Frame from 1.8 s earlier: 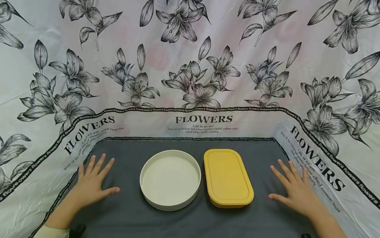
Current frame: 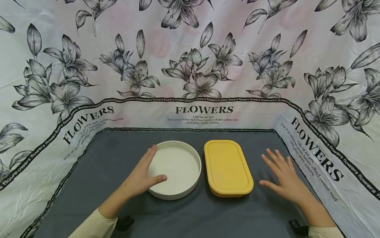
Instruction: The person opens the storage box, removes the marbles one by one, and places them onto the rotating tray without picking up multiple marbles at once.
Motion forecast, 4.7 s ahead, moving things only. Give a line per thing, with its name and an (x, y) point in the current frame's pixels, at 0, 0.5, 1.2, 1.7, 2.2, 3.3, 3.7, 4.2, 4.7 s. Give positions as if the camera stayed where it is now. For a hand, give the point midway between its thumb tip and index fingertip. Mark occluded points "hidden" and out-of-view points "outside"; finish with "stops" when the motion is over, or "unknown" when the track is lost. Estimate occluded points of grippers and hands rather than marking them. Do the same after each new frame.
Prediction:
left hand: (166, 161) (188, 164) (214, 175) (218, 175) (220, 176) (218, 179) (221, 179) stops
right hand: (263, 168) (257, 170) (252, 173) (248, 176) (244, 179) (234, 187) (235, 188) (234, 188) (236, 184)

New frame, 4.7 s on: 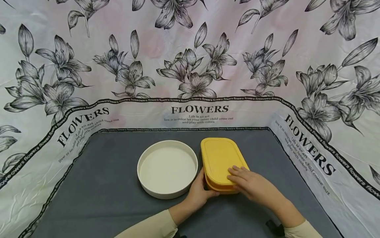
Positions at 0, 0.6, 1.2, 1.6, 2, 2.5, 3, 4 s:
yellow box lid: (224, 161) (226, 155) (240, 144) (252, 143) (261, 147) (266, 154) (266, 159) (264, 161)
right hand: (232, 181) (240, 171) (257, 157) (272, 153) (282, 154) (286, 161) (285, 167) (283, 176)

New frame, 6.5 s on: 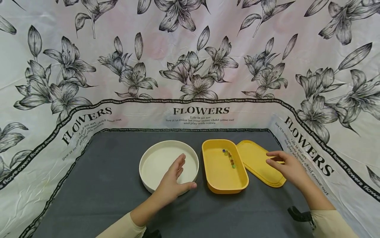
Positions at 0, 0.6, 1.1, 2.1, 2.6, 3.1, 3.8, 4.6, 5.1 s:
yellow-green glass marble: (226, 154) (226, 154) (226, 154) (226, 154) (226, 154) (226, 154) (225, 152) (225, 149) (223, 139)
left hand: (194, 167) (168, 163) (154, 162) (145, 168) (148, 171) stops
right hand: (268, 157) (257, 147) (244, 142) (229, 141) (227, 143) (226, 148) (228, 153) (227, 149) (225, 141)

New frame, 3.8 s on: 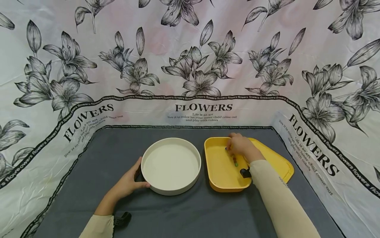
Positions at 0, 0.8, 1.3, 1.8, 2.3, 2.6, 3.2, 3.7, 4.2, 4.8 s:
yellow-green glass marble: (228, 151) (228, 148) (226, 138) (219, 135) (208, 134) (200, 136) (179, 139) (174, 147) (172, 152) (177, 166)
right hand: (230, 151) (229, 147) (227, 139) (220, 135) (209, 135) (202, 136) (182, 139) (174, 145) (173, 151) (172, 150)

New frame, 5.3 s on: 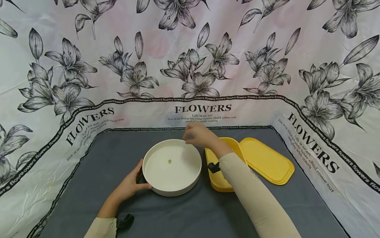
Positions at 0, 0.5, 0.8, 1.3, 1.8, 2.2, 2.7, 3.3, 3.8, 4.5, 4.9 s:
teal-green glass marble: (236, 164) (236, 164) (236, 164) (236, 164) (236, 164) (237, 164) (236, 163) (235, 162) (232, 156) (230, 152) (226, 148)
right hand: (188, 141) (211, 137) (224, 140) (234, 154) (236, 160) (236, 161) (238, 163) (238, 163) (235, 156) (234, 152) (228, 148)

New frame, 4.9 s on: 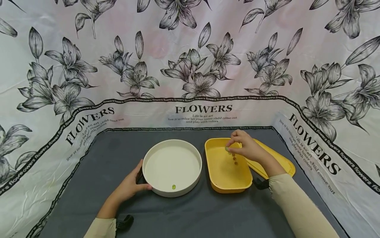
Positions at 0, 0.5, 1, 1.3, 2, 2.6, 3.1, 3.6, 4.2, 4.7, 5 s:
teal-green glass marble: (227, 149) (217, 145) (208, 143) (202, 143) (183, 143) (173, 145) (164, 160) stops
right hand: (229, 149) (220, 145) (211, 144) (205, 143) (189, 144) (180, 145) (177, 146) (185, 144) (204, 143) (219, 145) (226, 148)

